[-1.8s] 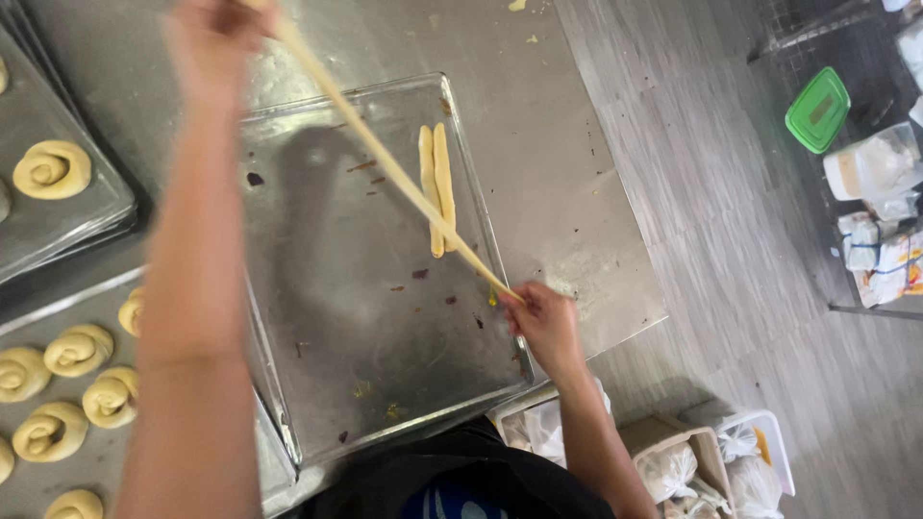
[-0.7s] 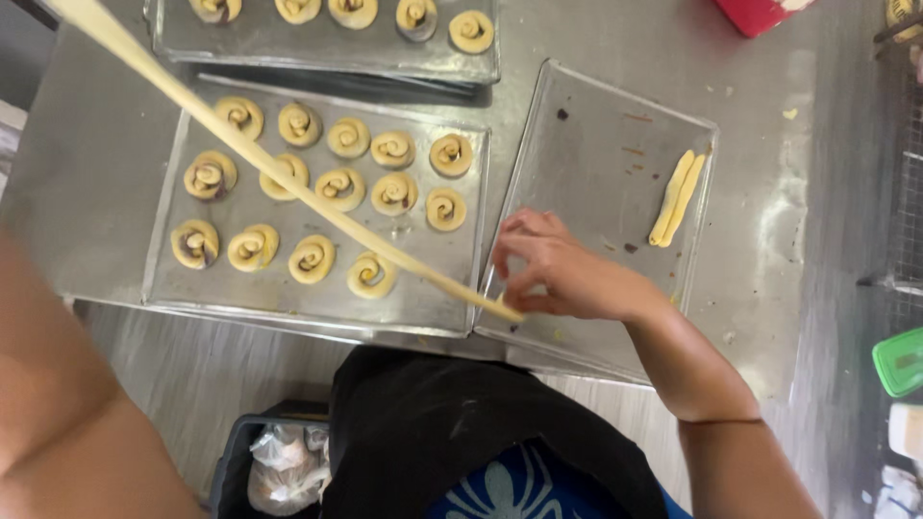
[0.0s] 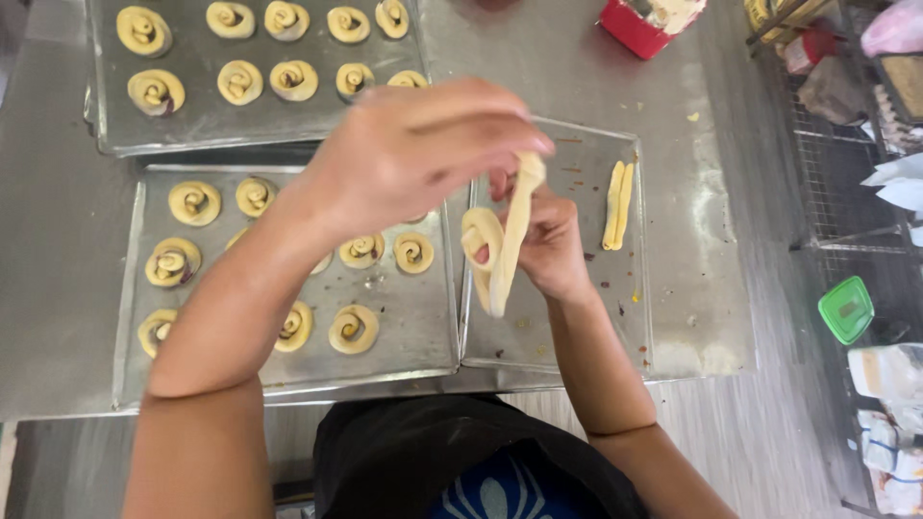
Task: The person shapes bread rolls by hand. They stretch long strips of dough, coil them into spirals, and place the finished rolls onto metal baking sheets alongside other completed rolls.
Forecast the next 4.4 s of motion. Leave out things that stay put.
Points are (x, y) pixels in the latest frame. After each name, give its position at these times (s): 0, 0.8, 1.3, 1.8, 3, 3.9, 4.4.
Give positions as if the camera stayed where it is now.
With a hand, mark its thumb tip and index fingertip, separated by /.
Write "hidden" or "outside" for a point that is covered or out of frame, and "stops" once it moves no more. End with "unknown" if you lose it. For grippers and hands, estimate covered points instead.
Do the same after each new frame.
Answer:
dough strip coiled into a roll: (498, 248) (473, 236) (416, 307) (409, 314) (432, 114) (396, 68) (396, 68)
metal baking sheet full of rolls: (293, 281) (293, 281) (293, 281) (293, 281) (291, 92) (266, 28) (266, 28)
mostly empty stained baking sheet: (560, 252) (560, 252) (560, 252) (560, 252) (560, 252) (553, 244) (540, 262)
left hand: (504, 165)/(529, 153) (443, 243)/(450, 232) (411, 300)/(405, 284) (242, 288)/(200, 270) (112, 142)/(118, 151) (374, 237)/(356, 214) (465, 304)/(452, 271)
right hand: (472, 258)/(483, 230) (474, 236)/(469, 217) (438, 290)/(422, 291) (441, 282)/(449, 261) (449, 62)/(455, 61) (620, 284)/(635, 283) (625, 285)/(636, 292)

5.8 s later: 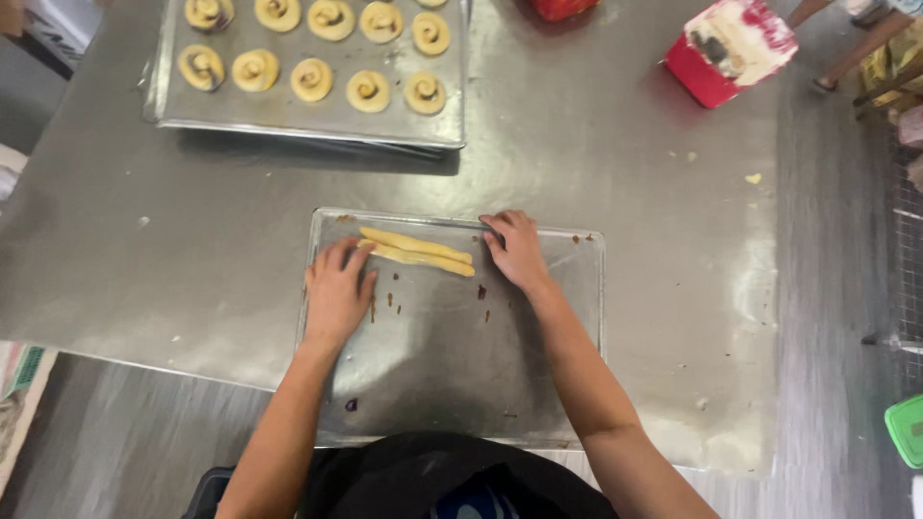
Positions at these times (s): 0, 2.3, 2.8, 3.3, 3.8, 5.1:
dough strip coiled into a roll: (417, 244) (586, 342) outside outside outside (561, 350)
mostly empty stained baking sheet: (450, 332) outside stops
left hand: (372, 277)/(367, 246) (589, 181)/(597, 179) outside outside outside (582, 341)/(585, 327)
right hand: (485, 237)/(483, 221) outside outside outside outside (604, 351)/(579, 343)

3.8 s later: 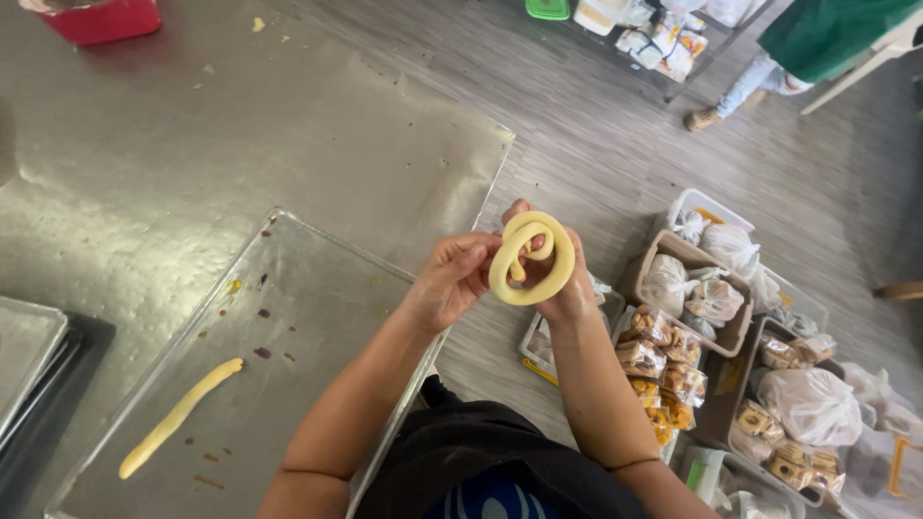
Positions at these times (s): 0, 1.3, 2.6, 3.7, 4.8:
dough strip coiled into a roll: (531, 258) (324, 304) (257, 265) stops
dough strip coiled into a roll: (179, 414) (179, 414) (161, 399) (355, 275) (468, 290)
left hand: (486, 256)/(506, 250) (298, 298)/(288, 288) outside unknown
right hand: (548, 239)/(535, 247) (315, 279)/(306, 297) (261, 306)/(262, 296) (618, 395)/(623, 393) (466, 321)/(473, 295)

